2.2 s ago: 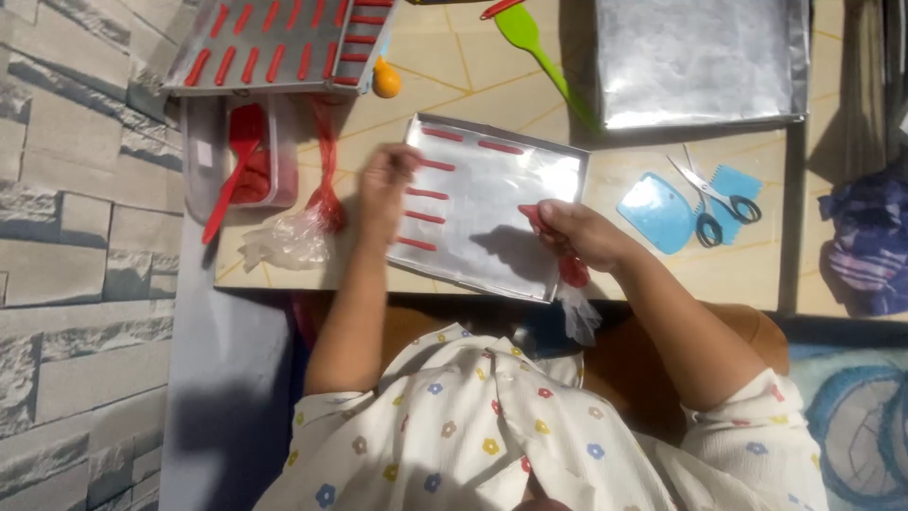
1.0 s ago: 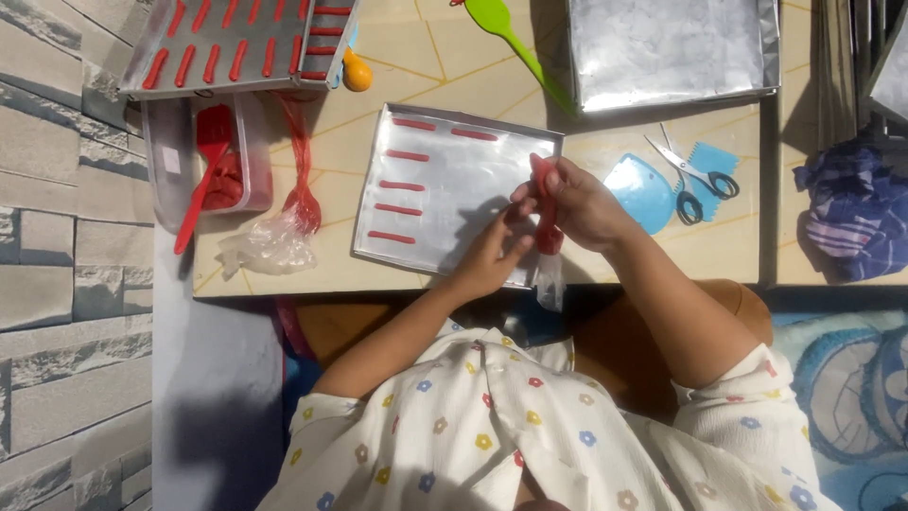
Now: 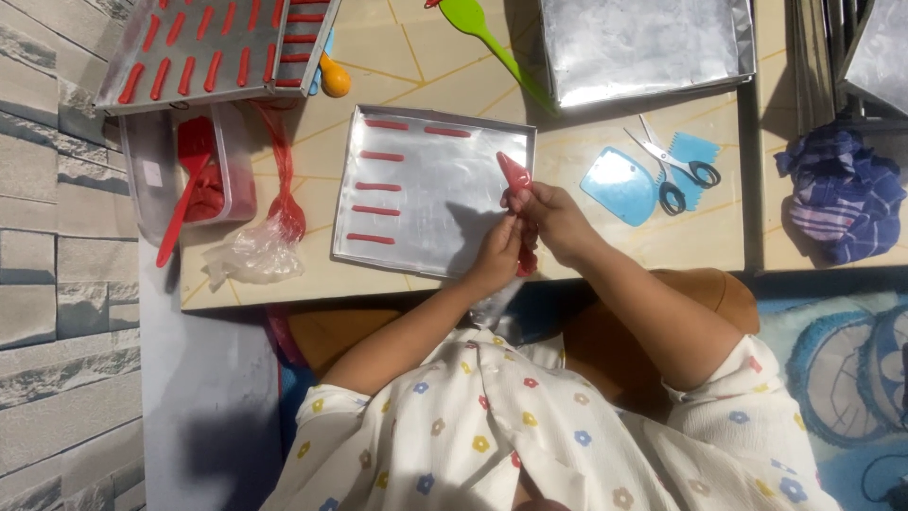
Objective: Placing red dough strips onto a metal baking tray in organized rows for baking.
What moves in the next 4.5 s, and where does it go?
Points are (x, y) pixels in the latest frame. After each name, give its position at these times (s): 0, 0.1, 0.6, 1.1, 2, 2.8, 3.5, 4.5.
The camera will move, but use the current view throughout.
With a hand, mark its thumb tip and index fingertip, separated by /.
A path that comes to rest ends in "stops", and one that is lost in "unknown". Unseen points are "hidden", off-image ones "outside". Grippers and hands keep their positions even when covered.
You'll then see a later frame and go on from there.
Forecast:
piping bag of red dough: (522, 217) (523, 218) (539, 213) (552, 213) (504, 177) (487, 168) (485, 169) (511, 169)
left hand: (520, 218)/(536, 215) (523, 231)/(538, 221) (552, 235)/(558, 208) (435, 199)/(445, 192) (341, 171)/(351, 151) (349, 174)/(350, 147) stops
right hand: (518, 190)/(511, 212) (518, 190)/(511, 211) (524, 177)/(514, 168) (540, 169)/(519, 177) (473, 172)/(479, 164) (433, 160)/(450, 161) (440, 166)/(452, 166) (475, 165)/(481, 162)

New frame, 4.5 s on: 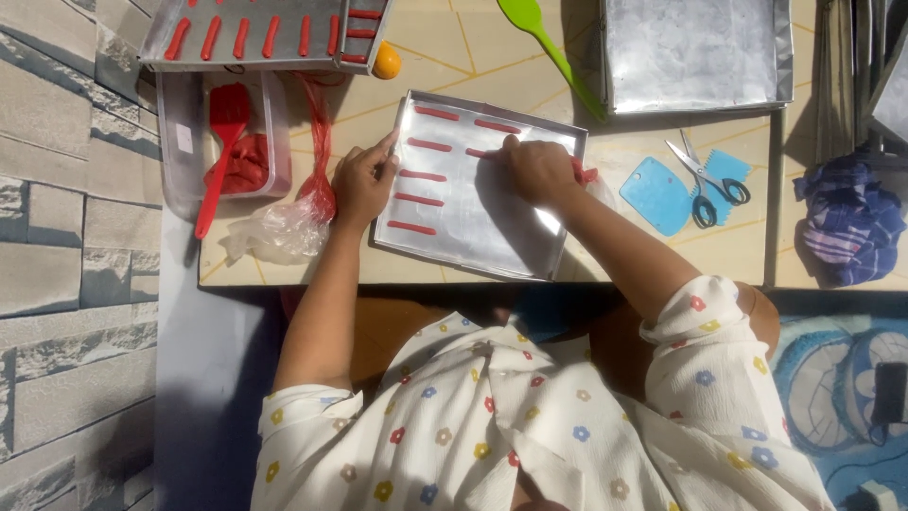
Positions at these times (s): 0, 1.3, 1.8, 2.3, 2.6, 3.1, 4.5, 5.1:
piping bag of red dough: (553, 169) (556, 178) (564, 183) (598, 210) (568, 230) (555, 235) (500, 205) (511, 206)
right hand: (518, 161)/(523, 159) (534, 176)/(543, 168) (542, 179)/(550, 172) (580, 181)/(570, 183) (561, 211)/(543, 207) (542, 206)/(526, 212) (470, 193)/(481, 193) (480, 192)/(488, 194)

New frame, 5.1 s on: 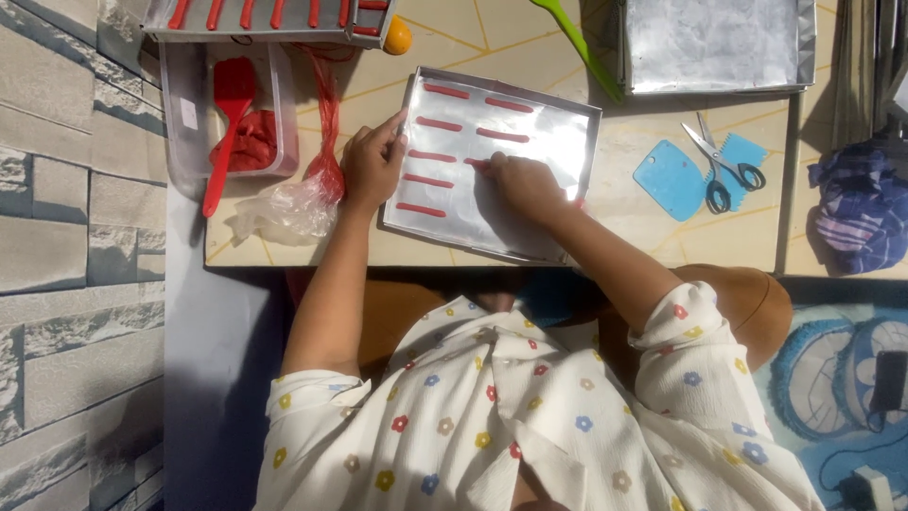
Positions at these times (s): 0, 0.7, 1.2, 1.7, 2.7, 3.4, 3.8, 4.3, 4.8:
piping bag of red dough: (525, 187) (541, 200) (550, 208) (554, 215) (506, 218) (508, 212) (521, 212) (536, 219) (545, 228)
right hand: (494, 173)/(502, 175) (516, 174)/(519, 175) (518, 176)/(528, 177) (531, 182)/(534, 180) (484, 204)/(491, 202) (483, 198)/(490, 198) (499, 202)/(506, 203) (512, 200)/(517, 201) (521, 205)/(525, 202)

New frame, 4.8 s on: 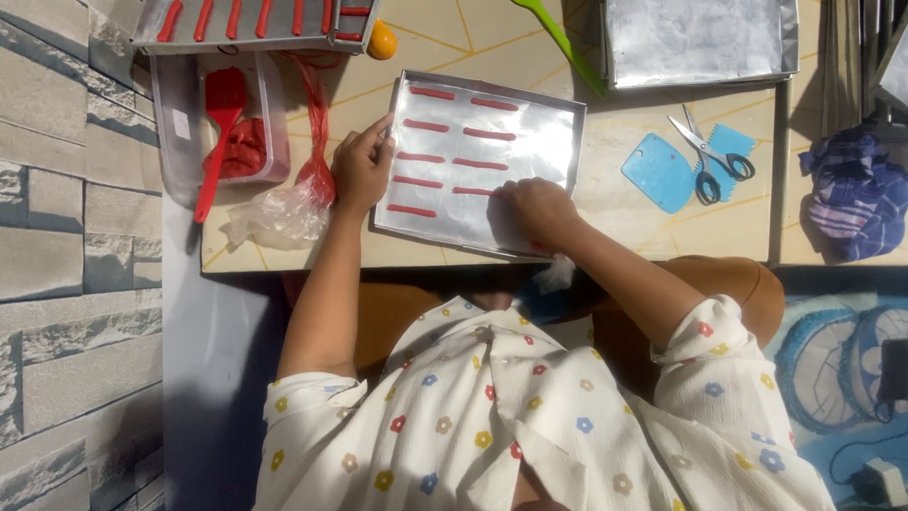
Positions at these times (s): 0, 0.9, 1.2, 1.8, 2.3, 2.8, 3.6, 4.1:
piping bag of red dough: (535, 224) (548, 233) (580, 207) (572, 158) (511, 161) (481, 157) (477, 162) (480, 168)
left hand: (388, 140)/(389, 119) (384, 137)/(386, 116) (388, 132)/(380, 103) (564, 205)/(563, 179) (527, 188)/(527, 160) (500, 162)/(492, 140) (500, 168)/(497, 140) (498, 187)/(501, 202)
right hand: (510, 202)/(515, 199) (537, 203)/(532, 214) (593, 149)/(582, 168) (598, 156)/(587, 105) (527, 183)/(520, 151) (505, 205)/(507, 210) (495, 233)/(498, 236) (491, 244)/(499, 246)

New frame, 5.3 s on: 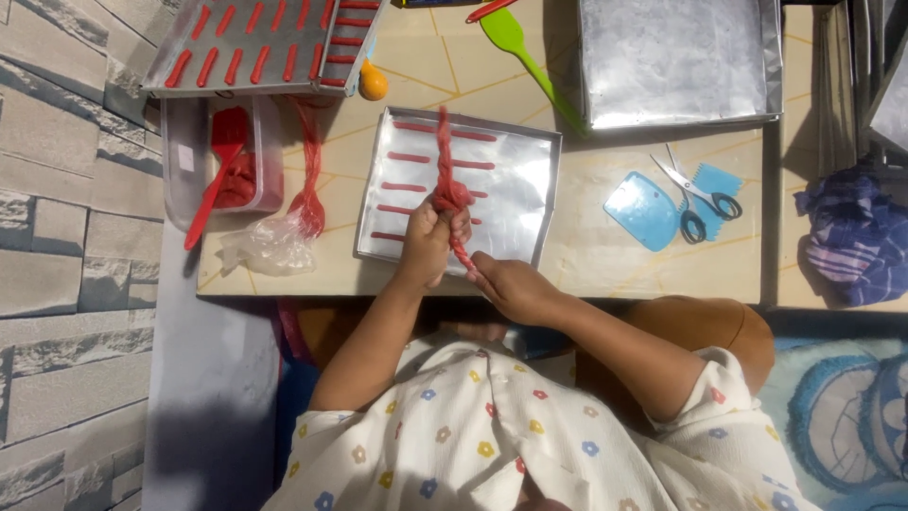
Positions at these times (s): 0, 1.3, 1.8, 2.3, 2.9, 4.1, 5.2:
piping bag of red dough: (450, 199) (431, 203) (433, 197) (430, 195) (427, 198) (434, 202) (426, 203)
left hand: (457, 206)/(467, 204) (450, 209)/(445, 211) (440, 200)/(441, 179) (440, 195)/(444, 203) (434, 201)/(445, 185) (443, 199)/(450, 199) (435, 199)/(443, 202)
right hand: (469, 276)/(476, 278) (483, 273)/(486, 273) (494, 261)/(497, 261) (480, 274)/(485, 277) (487, 272)/(488, 274) (483, 286)/(484, 283) (486, 282)/(489, 280)

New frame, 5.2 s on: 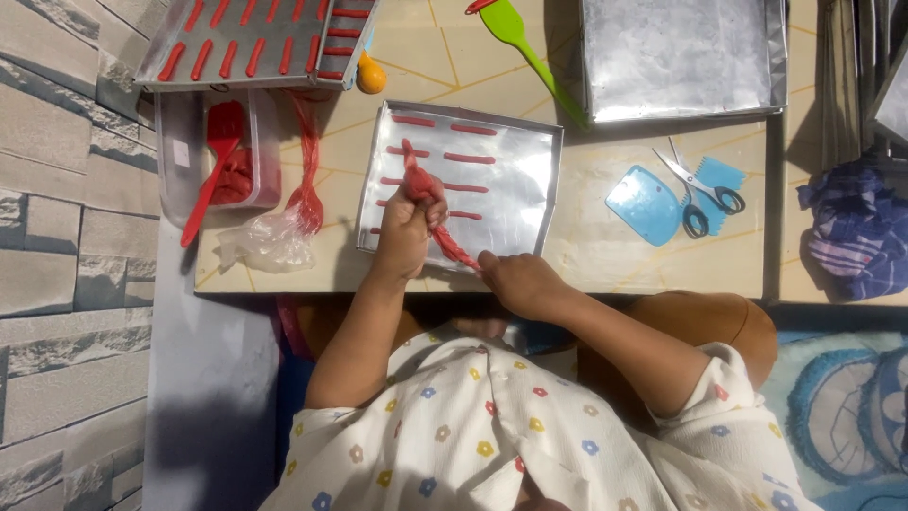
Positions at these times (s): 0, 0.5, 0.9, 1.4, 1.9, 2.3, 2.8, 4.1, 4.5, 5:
piping bag of red dough: (426, 199) (436, 193) (437, 197) (445, 203) (518, 222) (538, 239) (512, 256) (510, 259) (515, 261) (524, 262)
left hand: (435, 195)/(443, 198) (430, 189)/(444, 169) (441, 194)/(453, 187) (451, 201)/(458, 204) (511, 238)/(506, 189) (386, 161)/(394, 142) (353, 163)/(364, 155) (376, 167)/(372, 157) stops
right hand: (486, 279)/(490, 276) (492, 278)/(497, 275) (490, 281)/(494, 276) (487, 291)/(492, 284) (506, 216)/(501, 208) (532, 214)/(517, 216) (487, 250)/(488, 245) (458, 252)/(468, 249) (466, 250)/(475, 249) (480, 251)/(487, 249)

